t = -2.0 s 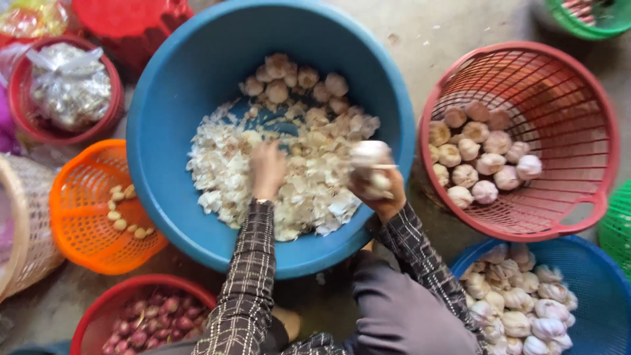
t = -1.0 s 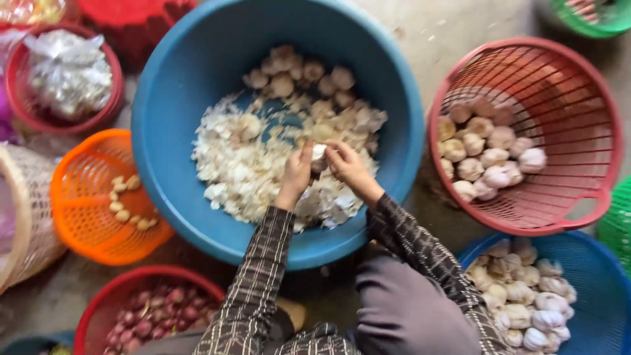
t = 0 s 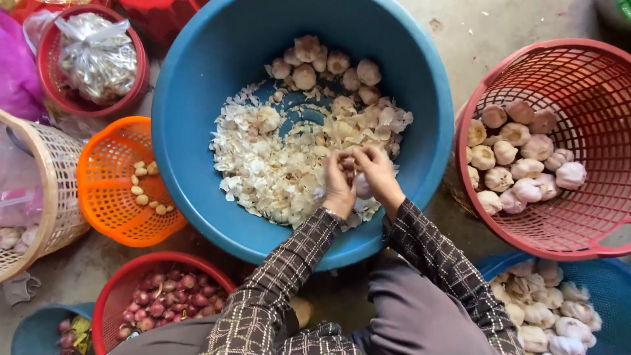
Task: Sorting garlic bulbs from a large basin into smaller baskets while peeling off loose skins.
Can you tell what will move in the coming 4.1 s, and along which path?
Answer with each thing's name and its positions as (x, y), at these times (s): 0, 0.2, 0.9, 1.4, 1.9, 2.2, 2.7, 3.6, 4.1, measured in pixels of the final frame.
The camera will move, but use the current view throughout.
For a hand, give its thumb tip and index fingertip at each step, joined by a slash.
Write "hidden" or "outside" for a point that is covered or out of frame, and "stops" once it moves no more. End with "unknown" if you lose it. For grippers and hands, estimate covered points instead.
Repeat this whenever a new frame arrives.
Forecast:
small white garlic bulb: (363, 184) (364, 172) (499, 178) stops
white garlic bulb: (304, 77) (304, 77) (304, 77) (314, 100) (373, 151) (377, 159) (379, 156) (367, 157) (367, 152)
left hand: (335, 149)/(347, 154) (340, 106)/(348, 112) (360, 146)/(359, 143) (320, 111)/(308, 93) (372, 159)/(380, 126) (344, 142)/(372, 132) (375, 168)/(377, 134) (353, 151)/(360, 131) (356, 151)/(361, 134)
right hand: (352, 149)/(353, 152) (374, 140)/(358, 148) (394, 147)/(378, 151) (375, 160)/(370, 155) (369, 147)/(366, 144) (385, 139)/(370, 140) (375, 149)/(377, 135) (382, 144)/(372, 149) (363, 150)/(362, 142)

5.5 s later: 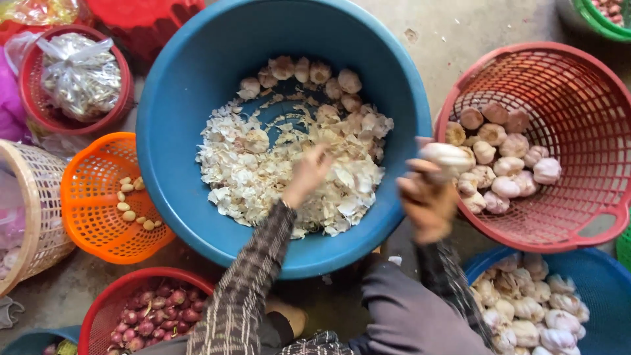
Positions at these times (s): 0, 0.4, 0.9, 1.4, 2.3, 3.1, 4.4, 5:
white garlic bulb: (447, 159) (502, 156) stops
white garlic bulb: (349, 81) (349, 81) (352, 85) (346, 95) (332, 166) (332, 168) (331, 182) (331, 160)
left hand: (330, 155)/(332, 147) (333, 82)/(341, 69) (344, 112)/(342, 83) (340, 100)/(332, 89) (335, 170)/(341, 142) (328, 146)/(337, 176) (333, 156)/(332, 182) (319, 146)/(338, 153)
right hand: (442, 155)/(437, 139) (462, 271)/(454, 270) (391, 179)/(383, 170) (359, 147)/(354, 142) (353, 161)/(344, 145) (340, 167)/(335, 151) (334, 183)/(332, 146) (338, 171)/(341, 144)

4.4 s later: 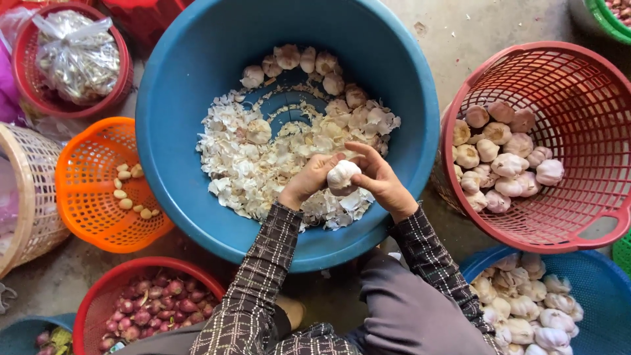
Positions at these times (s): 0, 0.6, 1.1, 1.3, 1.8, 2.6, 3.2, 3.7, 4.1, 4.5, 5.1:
white garlic bulb: (343, 177) (343, 154) (371, 159) (500, 166) (536, 174) stops
white garlic bulb: (271, 65) (271, 65) (271, 65) (278, 59) (319, 134) (350, 164) (347, 169) (355, 164) (350, 159) stops
left hand: (345, 150)/(343, 177) (332, 139)/(350, 148) (328, 100)/(324, 99) (294, 65)/(298, 53) (307, 112)/(316, 118) (333, 161)/(350, 145) (338, 149)/(351, 157) (358, 178)/(351, 200) (350, 167)/(350, 181) (346, 171)/(353, 181) (345, 172)/(349, 176)
right hand: (347, 178)/(346, 139) (349, 165)/(353, 139) (388, 144)/(367, 137) (450, 132)/(421, 113) (360, 154)/(352, 150) (362, 149)/(353, 161) (354, 152)/(344, 144) (367, 144)/(355, 163) (360, 144)/(353, 157) (359, 146)/(353, 159) (354, 150)/(352, 161)

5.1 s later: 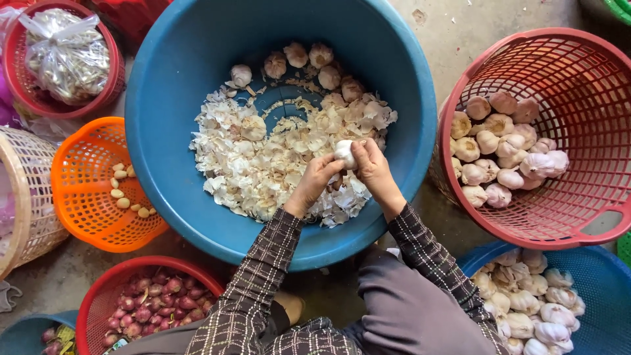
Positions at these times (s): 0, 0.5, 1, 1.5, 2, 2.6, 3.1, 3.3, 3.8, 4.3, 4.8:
white garlic bulb: (346, 153) (346, 155) (343, 155) (361, 179) (355, 180) (352, 183) (350, 186) (353, 183) stops
white garlic bulb: (253, 128) (253, 128) (253, 128) (262, 132) (338, 151) (331, 150) (337, 157) (340, 147) (332, 148) (326, 154) (345, 160)
left hand: (342, 162)/(346, 166) (342, 165)/(345, 174) (336, 170)/(342, 172) (274, 140)/(271, 116) (341, 173)/(326, 117) (332, 145)/(320, 129) (322, 139)/(336, 167) (334, 152)/(336, 169) (321, 136)/(326, 138) (310, 137)/(336, 156) (335, 153)/(347, 139)
right hand: (351, 140)/(350, 151) (354, 141)/(348, 148) (347, 148)/(348, 143) (354, 157)/(348, 152) (348, 152)/(341, 160) (329, 174)/(341, 146) (347, 152)/(333, 151) (354, 149)/(341, 138) (336, 164)/(335, 159) (348, 153)/(346, 161) (356, 140)/(346, 153)

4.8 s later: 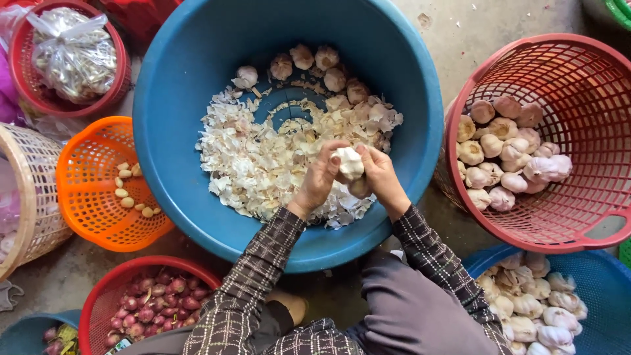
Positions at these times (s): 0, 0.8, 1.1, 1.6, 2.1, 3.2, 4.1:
white garlic bulb: (360, 185) (379, 192) (477, 267) hidden hidden hidden hidden
white garlic bulb: (348, 164) (390, 158) (522, 236) hidden hidden hidden hidden
white garlic bulb: (246, 77) (246, 70) (249, 85) (282, 112) (333, 151) (320, 150) (353, 169)
left hand: (339, 157)/(350, 143) (268, 86)/(258, 64) (265, 93)/(250, 81) (262, 122)/(244, 127) (317, 130)/(327, 128) (304, 130)/(328, 130) (320, 100)/(314, 104)
right hand: (359, 144)/(349, 157) (392, 145)/(364, 145) (482, 237)/(458, 208) (476, 265)/(475, 247) (345, 145)/(339, 140) (347, 142)/(347, 127) (349, 152)/(342, 149)

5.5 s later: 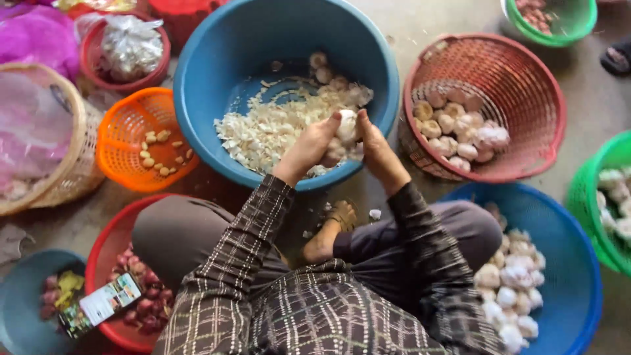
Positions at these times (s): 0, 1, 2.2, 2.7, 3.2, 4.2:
white garlic bulb: (335, 152) hidden (316, 157) (436, 203) (545, 245) hidden
white garlic bulb: (345, 125) (316, 139) (303, 144) (299, 140) (543, 207) hidden
pinkish garlic bulb: (317, 60) (317, 60) (317, 60) (317, 60) (321, 100) (326, 174)
pinkish garlic bulb: (323, 75) (323, 75) (323, 75) (323, 75) (321, 96) (317, 142)
left hand: (342, 113)/(346, 137) (319, 144)/(312, 160) (307, 134)/(312, 138) (290, 121)/(304, 118) (317, 95)/(317, 74) (319, 119)/(324, 119)
right hand: (364, 110)/(342, 118) (321, 125)/(318, 135) (303, 135)/(298, 145) (308, 154)/(316, 128) (522, 228)/(555, 210) (339, 129)/(330, 133)

